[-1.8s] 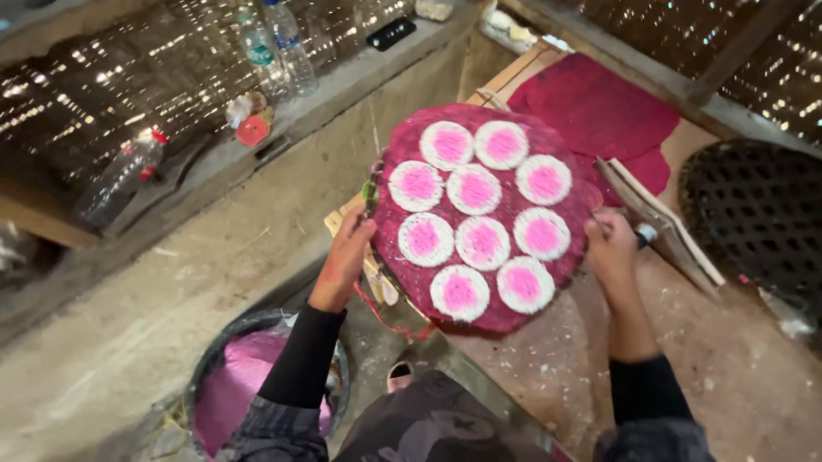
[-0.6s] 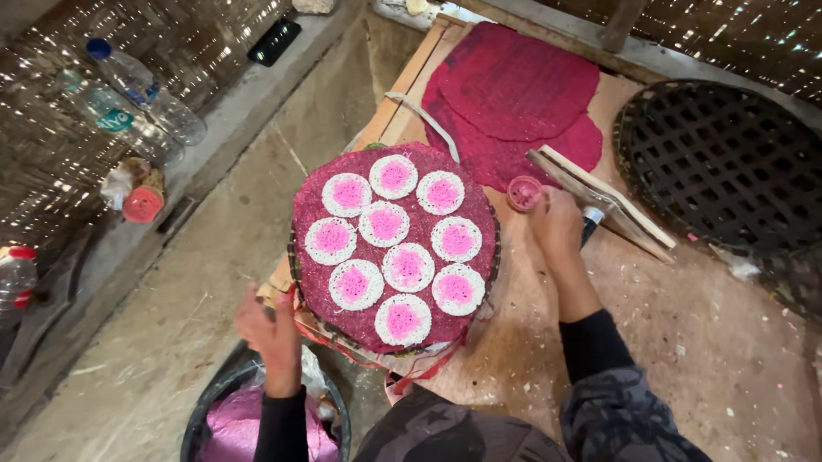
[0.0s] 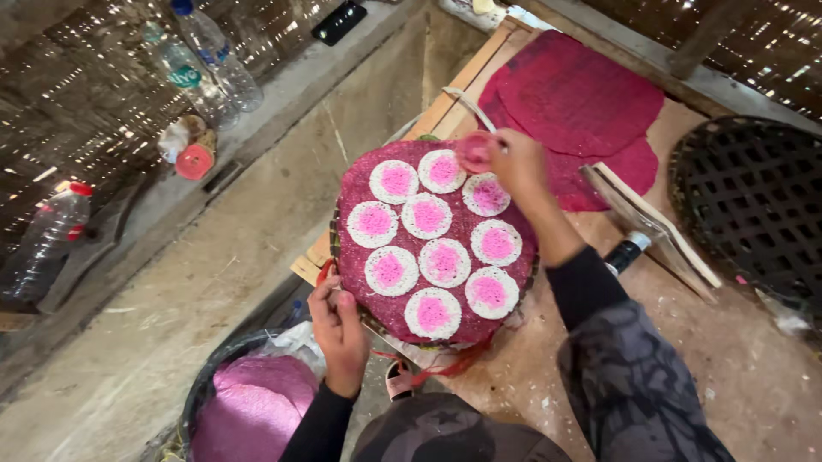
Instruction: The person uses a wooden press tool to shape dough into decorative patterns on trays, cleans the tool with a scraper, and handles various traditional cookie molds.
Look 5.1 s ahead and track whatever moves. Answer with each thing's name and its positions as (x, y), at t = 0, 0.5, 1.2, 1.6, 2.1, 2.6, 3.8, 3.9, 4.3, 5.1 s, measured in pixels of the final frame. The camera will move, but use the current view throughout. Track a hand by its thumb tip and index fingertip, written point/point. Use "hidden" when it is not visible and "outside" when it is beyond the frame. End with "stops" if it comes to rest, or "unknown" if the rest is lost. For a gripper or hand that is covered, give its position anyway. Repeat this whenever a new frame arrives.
pink mold cup: (475, 151) (424, 130) (521, 81) stops
orange mold cup: hidden (410, 146) (420, 22) stops
left hand: (349, 296)/(338, 281) (345, 319)/(332, 308) (422, 359)/(420, 359) (519, 433)/(523, 429) outside outside unknown
right hand: (493, 146)/(494, 142) (435, 122)/(433, 115) (585, 275)/(585, 271) outside outside outside unknown

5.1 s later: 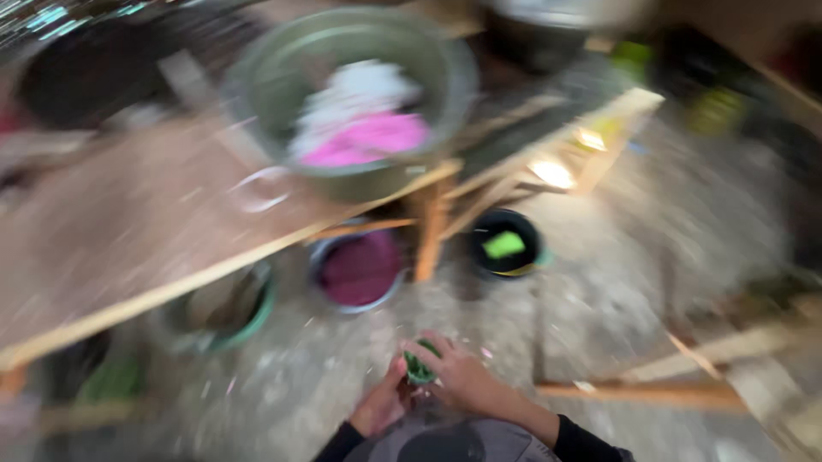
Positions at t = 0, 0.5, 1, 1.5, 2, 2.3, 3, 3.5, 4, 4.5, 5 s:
stack of colorful mold cups: (417, 363) (160, 377) outside outside outside outside stops
light green mold cup: (423, 358) (185, 364) outside outside outside outside outside outside outside stops
dark woven bamboo tray: (96, 74) (96, 74) (96, 74) (96, 74) (96, 74) (96, 74) (96, 74) (96, 74) (96, 74) (11, 55) outside
left hand: (399, 358)/(419, 348) (160, 382)/(153, 359) outside outside outside outside outside outside outside outside outside
right hand: (422, 390)/(406, 342) (186, 347)/(185, 335) outside outside outside outside outside outside (44, 104)/(56, 93) (60, 116)/(73, 92) (25, 94)/(19, 72)

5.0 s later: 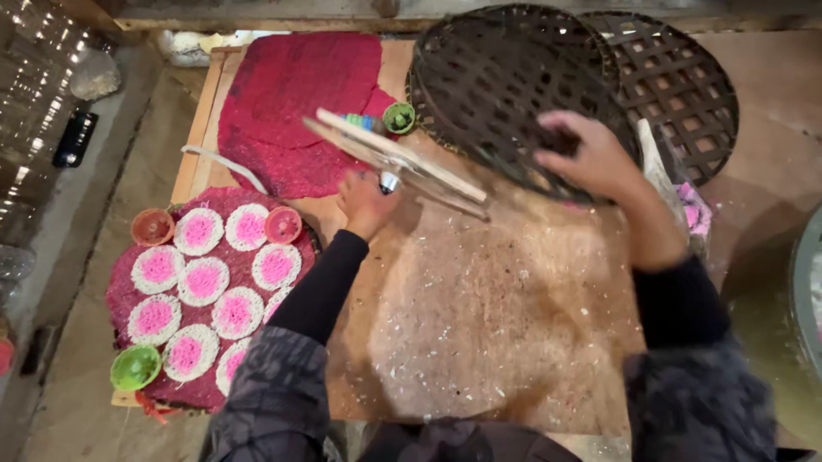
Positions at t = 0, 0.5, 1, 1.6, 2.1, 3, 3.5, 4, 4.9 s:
wooden press with black barrel: (396, 163) (189, 166) (68, 337) outside (183, 447) outside (319, 400) (321, 364) (408, 250)
dark woven bamboo tray: (527, 105) (507, 289) (506, 308) stops
round magenta mesh cloth: (306, 90) (306, 90) (306, 90) (278, 65) (343, 143) (488, 319) (502, 325) (521, 306) (521, 306)
left hand: (400, 193)/(378, 180) (237, 191)/(220, 173) (133, 317)/(118, 301) (209, 427)/(196, 419) (240, 412)/(224, 403) (351, 441)/(328, 431) (361, 391)/(341, 375) (366, 363)/(341, 346) (439, 264)/(423, 243)
right hand: (541, 159)/(544, 125) (544, 365)/(528, 325) (468, 278)/(455, 254) (262, 99)/(267, 102) unknown

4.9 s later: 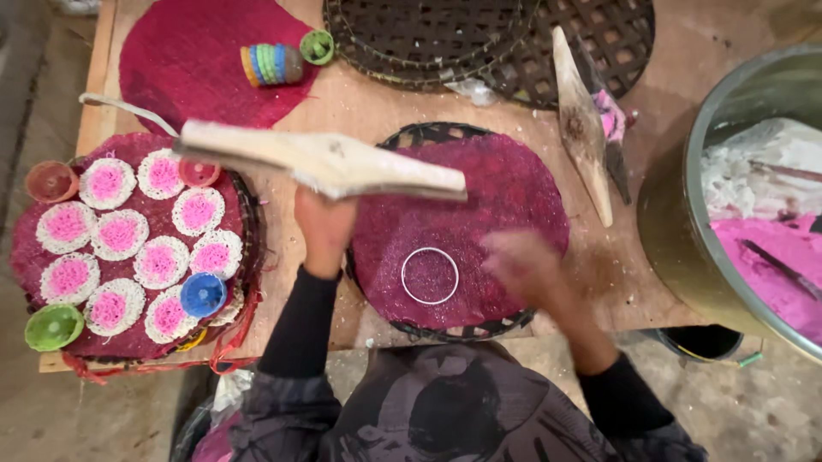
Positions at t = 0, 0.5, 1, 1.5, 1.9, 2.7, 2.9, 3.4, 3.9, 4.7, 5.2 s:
wooden press with black barrel: (324, 163) (326, 92) (331, 129) stops
wooden press plunger with white shaft: (582, 126) (568, 104) (514, 154) (502, 207) (475, 229) (446, 260) (441, 266) (460, 261) (417, 263) (448, 227) (376, 232)
wooden press base with red barrel: (610, 118) (597, 110) (480, 185) (465, 226) (436, 250) (430, 289) (424, 294) (425, 281) (397, 286) (415, 244) (362, 275)
left hand: (358, 176)/(339, 156) (343, 116)/(326, 119) (364, 126)/(331, 85) (411, 269)/(405, 243) (293, 221)/(315, 173) (275, 232)/(311, 251) (275, 237)/(307, 261) (309, 233)/(331, 256) (269, 236)/(291, 260) (440, 264)/(426, 221) (401, 255)/(382, 224)
right hand: (498, 260)/(498, 241) (564, 169)/(632, 142) (538, 246)/(534, 212) (530, 284)/(522, 253) (517, 298)/(499, 268) (487, 274)/(491, 272) (486, 282)/(500, 285) (497, 275)/(522, 275) (456, 282)/(469, 269) (504, 260)/(496, 276) (431, 314)/(414, 294)

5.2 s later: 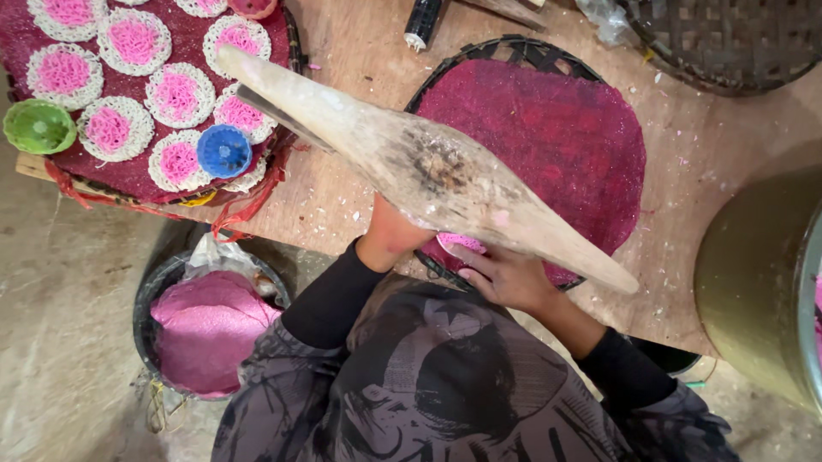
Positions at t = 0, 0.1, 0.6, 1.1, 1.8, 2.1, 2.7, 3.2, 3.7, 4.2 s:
white plastic ring: (462, 240) (462, 240) (462, 240) (460, 232) (441, 152) stops
wooden press plunger with white shaft: (430, 164) (432, 164) (432, 163) (411, 153) (364, 197) (541, 256) outside (670, 153) (619, 231) (595, 260)
wooden press base with red barrel: (398, 205) (400, 205) (401, 208) (386, 198) (367, 140) (486, 206) (489, 192) (536, 216) (491, 126) (507, 123)
left hand: (460, 206)/(450, 163) (459, 204)/(449, 163) (455, 202)/(445, 164) (440, 192)/(423, 157) (400, 171)/(379, 124) (515, 210)/(515, 157) (500, 231)/(504, 195) (580, 234)/(598, 180) (525, 174)/(520, 131) (523, 141)/(532, 117)
right hand: (463, 274)/(452, 247) (464, 273)/(454, 247) (465, 274)/(465, 238) (462, 263)/(473, 202) (610, 111)/(595, 66) outside outside outside/(809, 172) (770, 250)/(799, 190) (610, 268)/(602, 253)

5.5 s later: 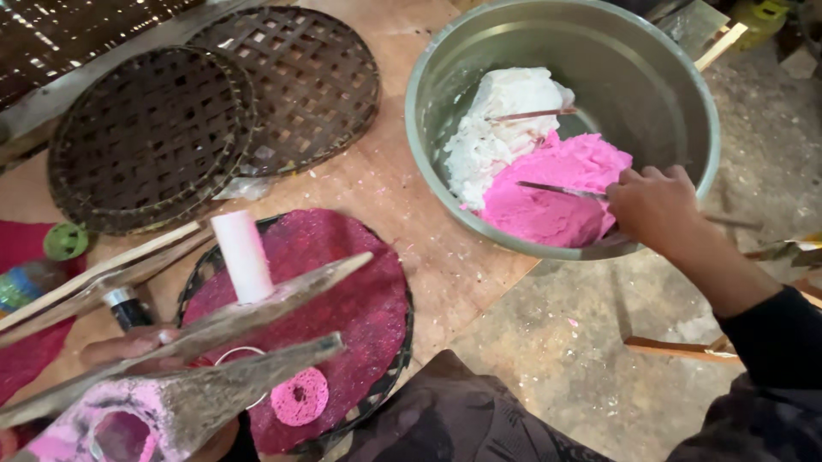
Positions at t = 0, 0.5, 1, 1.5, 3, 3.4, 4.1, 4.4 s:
wooden press plunger with white shaft: (250, 318) (237, 316) (242, 299) (219, 324) hidden hidden hidden hidden
wooden press base with red barrel: (128, 424) (143, 400) (151, 395) (143, 426) hidden hidden hidden hidden
dark flat dough spatula: (616, 199) (635, 177) (606, 182) (593, 188) (593, 188) (593, 188) hidden hidden
reddish wooden dough spatula: (530, 114) (530, 114) (530, 114) (530, 114) (564, 103) (623, 89) (631, 97) (631, 97)
left hand: (196, 377)/(149, 353) (125, 340)/(136, 327) (130, 347)/(151, 346) (130, 369)/(154, 366) unknown
right hand: (619, 211)/(621, 200) (598, 194)/(593, 192) (563, 204)/(559, 204) (483, 218)/(465, 213) (557, 113)/(559, 115) (607, 99)/(616, 101) (498, 212)/(479, 218) (490, 223)/(484, 226)

